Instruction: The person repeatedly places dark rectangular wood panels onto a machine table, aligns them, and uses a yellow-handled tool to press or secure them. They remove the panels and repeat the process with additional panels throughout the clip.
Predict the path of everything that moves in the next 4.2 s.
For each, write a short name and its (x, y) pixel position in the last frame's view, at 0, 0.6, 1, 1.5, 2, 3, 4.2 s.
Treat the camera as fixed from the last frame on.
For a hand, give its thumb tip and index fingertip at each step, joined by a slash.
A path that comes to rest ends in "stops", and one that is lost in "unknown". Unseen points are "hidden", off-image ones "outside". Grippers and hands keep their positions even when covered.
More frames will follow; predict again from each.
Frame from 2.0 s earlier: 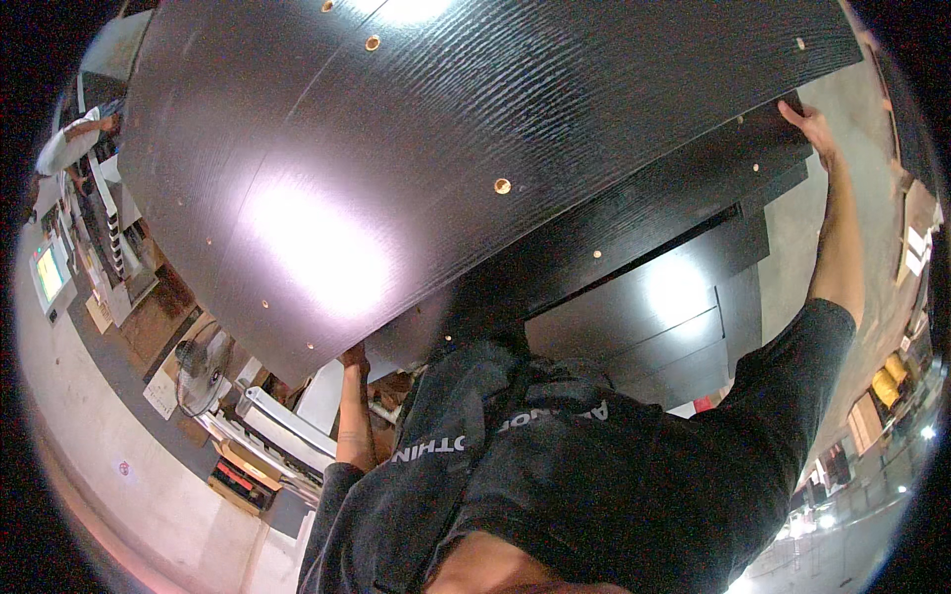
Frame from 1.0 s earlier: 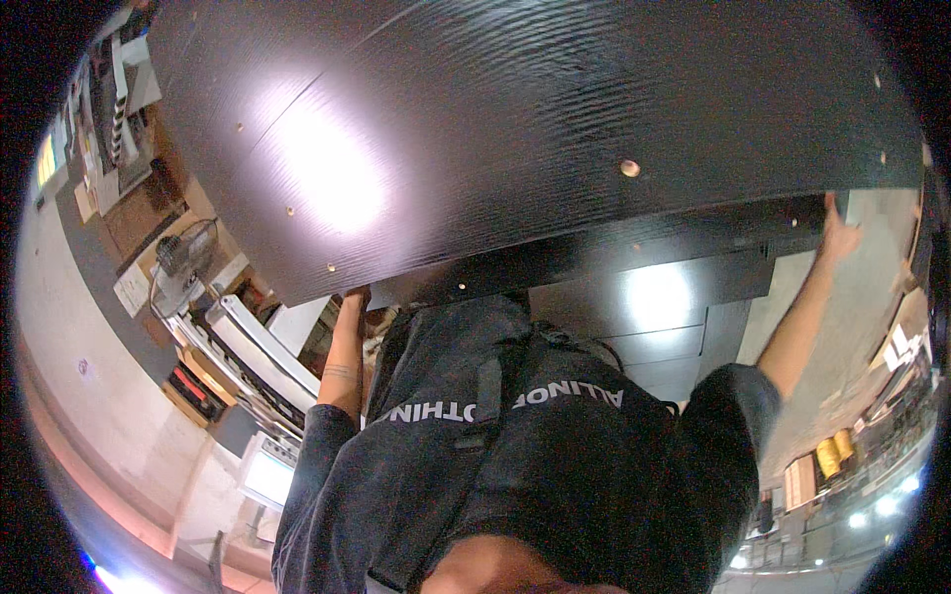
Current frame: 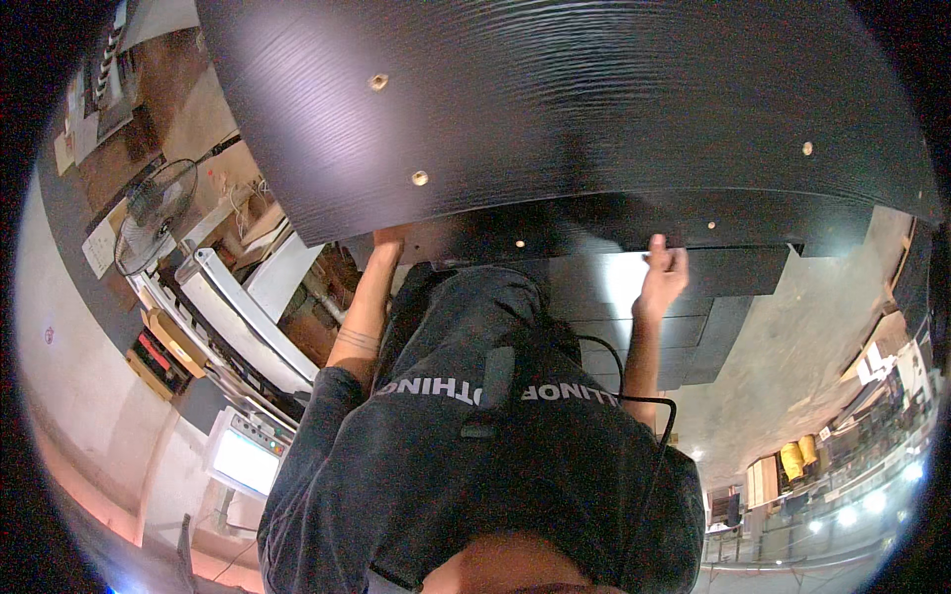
right hand: (659, 237)/(657, 256) (521, 244)/(525, 272) (510, 248)/(507, 275) (520, 223)/(534, 210) (522, 212)/(507, 236) (446, 171)/(500, 157) (305, 329)/(309, 318)

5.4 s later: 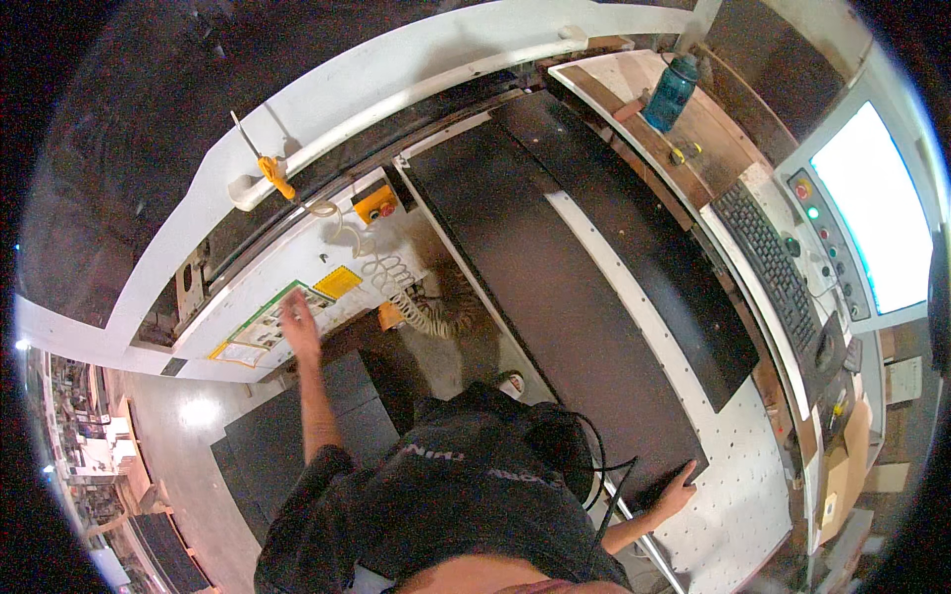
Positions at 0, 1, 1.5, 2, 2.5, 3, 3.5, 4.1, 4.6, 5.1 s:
yellow air blow gun: (273, 174) (284, 150) (478, 171) (573, 269) (472, 238) (341, 200) (256, 174) (270, 178) stops
left hand: (304, 298)/(301, 293) (279, 159)/(300, 145) (478, 175)/(457, 190) (558, 264)/(536, 281) (457, 253)/(435, 263) (335, 203)/(344, 202) (269, 184)/(248, 195) (494, 436)/(487, 432) (495, 434)/(475, 424) (491, 407)/(475, 414)
right hand: (692, 463)/(684, 485) (688, 467)/(678, 487) (687, 466)/(676, 485) (687, 470)/(674, 488) (691, 473)/(671, 491) (694, 470)/(677, 486) (693, 469)/(678, 483) (696, 472)/(679, 483) (694, 471)/(678, 485) (728, 395)/(736, 400)

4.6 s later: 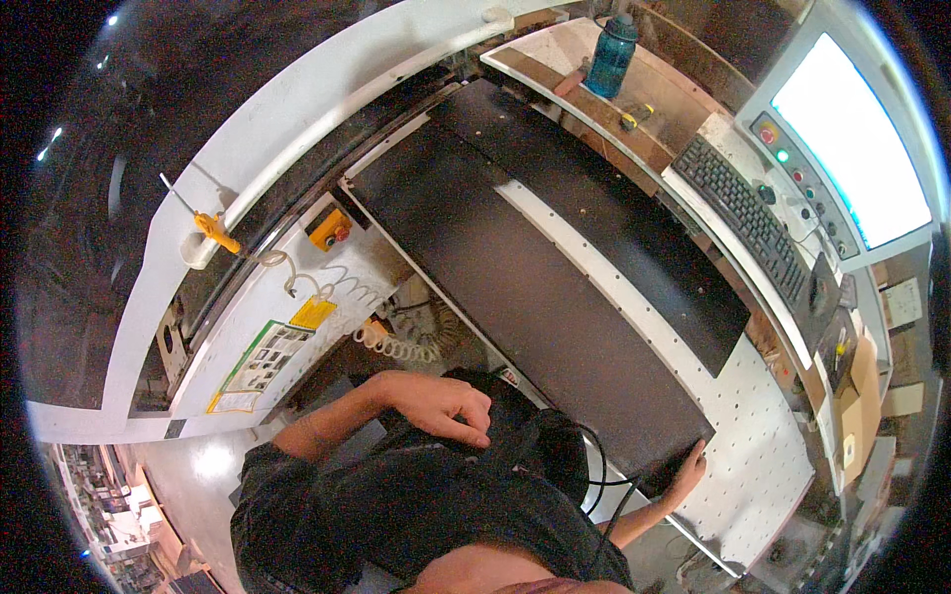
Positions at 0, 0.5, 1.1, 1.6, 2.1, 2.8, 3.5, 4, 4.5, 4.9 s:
narrow black drilled panel: (617, 208) (614, 205) (608, 213) (665, 310) (678, 557) (700, 521) (755, 478) stops
dark rectangular wood panel: (535, 297) (535, 297) (535, 297) (535, 297) (535, 297) (535, 297) (559, 333) (558, 344) stops
left hand: (483, 448)/(463, 439) (475, 421)/(461, 429) (475, 384)/(475, 396) (586, 341)/(594, 333) (646, 531)/(655, 523) (553, 457)/(568, 464) (539, 445)/(558, 446) (530, 415)/(538, 410) (527, 402)/(529, 413) (560, 446)/(549, 456)
right hand: (704, 441)/(690, 456) (726, 357)/(735, 360) (747, 326)/(739, 318) (772, 512)/(788, 507) outside outside (684, 462)/(701, 457) (654, 455)/(662, 432) (673, 451)/(677, 431) (682, 445)/(685, 428)

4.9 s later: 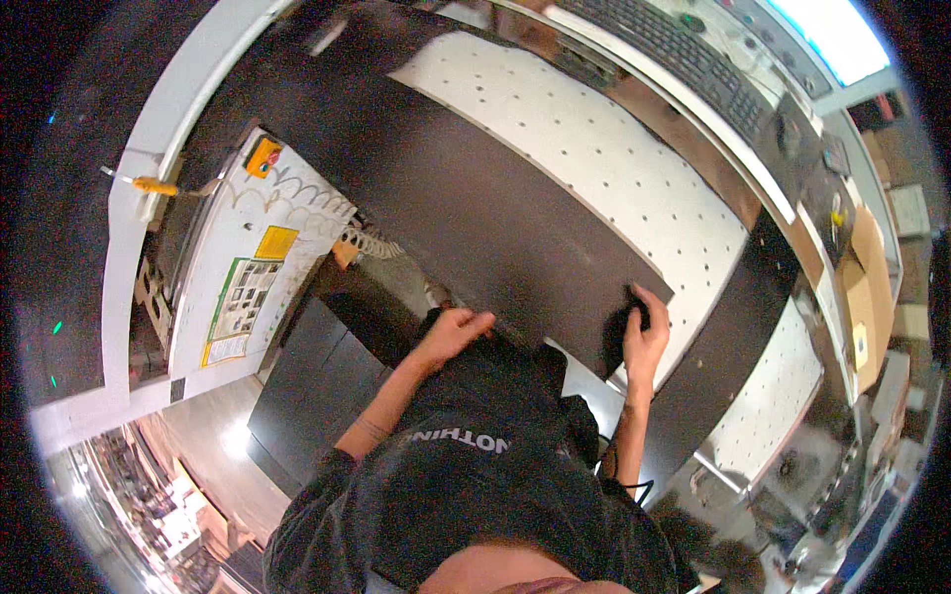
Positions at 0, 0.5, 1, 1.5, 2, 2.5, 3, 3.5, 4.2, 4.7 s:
dark rectangular wood panel: (475, 215) (452, 197) (443, 179) (457, 144) (421, 148) (298, 114) (400, 131) (404, 104) (386, 36) (428, 45)
left hand: (489, 318)/(485, 332) (471, 286)/(484, 302) (501, 273)/(501, 292) (447, 177)/(474, 175) (414, 95)/(448, 84) (505, 183)/(544, 187) (392, 156)/(423, 168) (361, 110)/(362, 127) (398, 135)/(392, 104) (416, 84)/(382, 63)
right hand: (639, 313)/(639, 291) (618, 321)/(619, 291) (588, 335)/(593, 301) (626, 306)/(631, 285) (652, 341)/(661, 321) (764, 465)/(764, 464) (656, 350)/(660, 357) (574, 218)/(568, 237) (639, 132)/(646, 140) (589, 187)/(621, 172)

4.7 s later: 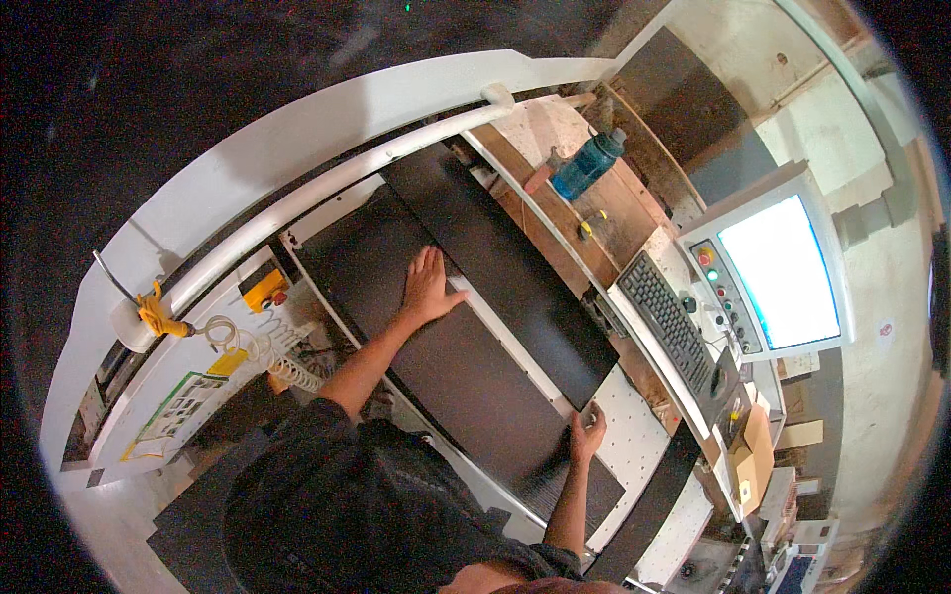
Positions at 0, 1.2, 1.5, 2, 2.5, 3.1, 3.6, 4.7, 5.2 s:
dark rectangular wood panel: (505, 275) (536, 297) (527, 295) (532, 293) (526, 296) (520, 289) (524, 285) (502, 266) (474, 225)
left hand: (464, 292)/(438, 250) (458, 279)/(444, 212) (437, 263)/(426, 201) (435, 264)/(426, 202) (443, 263)/(430, 203) unknown
right hand: (572, 414)/(596, 404) (568, 408)/(593, 395) (560, 396)/(583, 377) (565, 398)/(588, 373) (569, 394)/(587, 373) (569, 393)/(590, 374) (568, 396)/(591, 379) (563, 381)/(584, 369) (583, 378)/(599, 365)

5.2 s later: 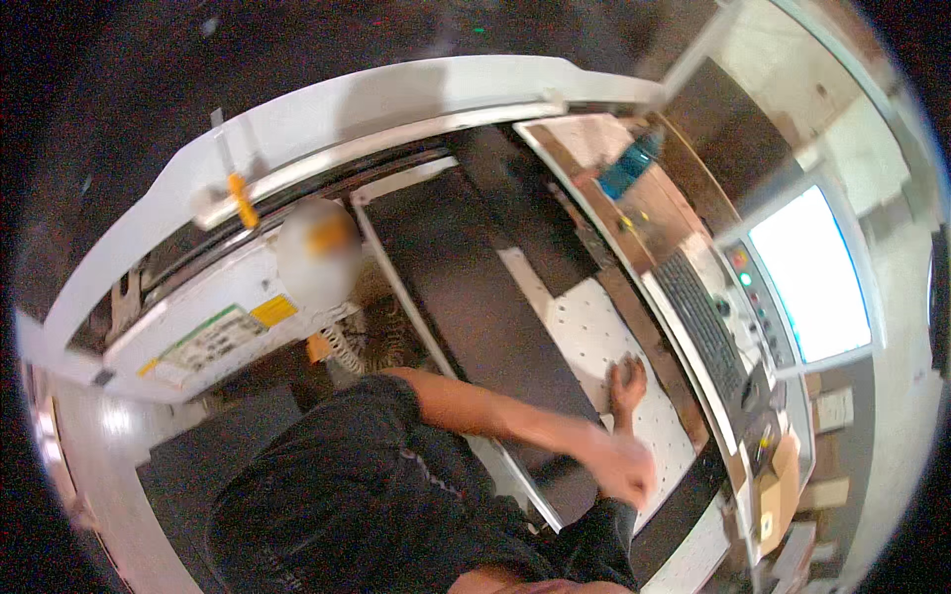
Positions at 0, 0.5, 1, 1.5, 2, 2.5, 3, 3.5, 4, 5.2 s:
left hand: (637, 508)/(631, 496) outside outside outside outside outside (386, 441)/(380, 438) (349, 417)/(344, 415) (263, 342)/(260, 341) (333, 383)/(332, 377)
right hand: (613, 368)/(630, 357) (609, 391)/(616, 383) (624, 489)/(626, 464) (618, 503)/(618, 488) (479, 504)/(477, 492) (470, 494)/(470, 482) (355, 447)/(353, 442) (170, 561)/(169, 551) outside/(224, 593) outside/(182, 572)

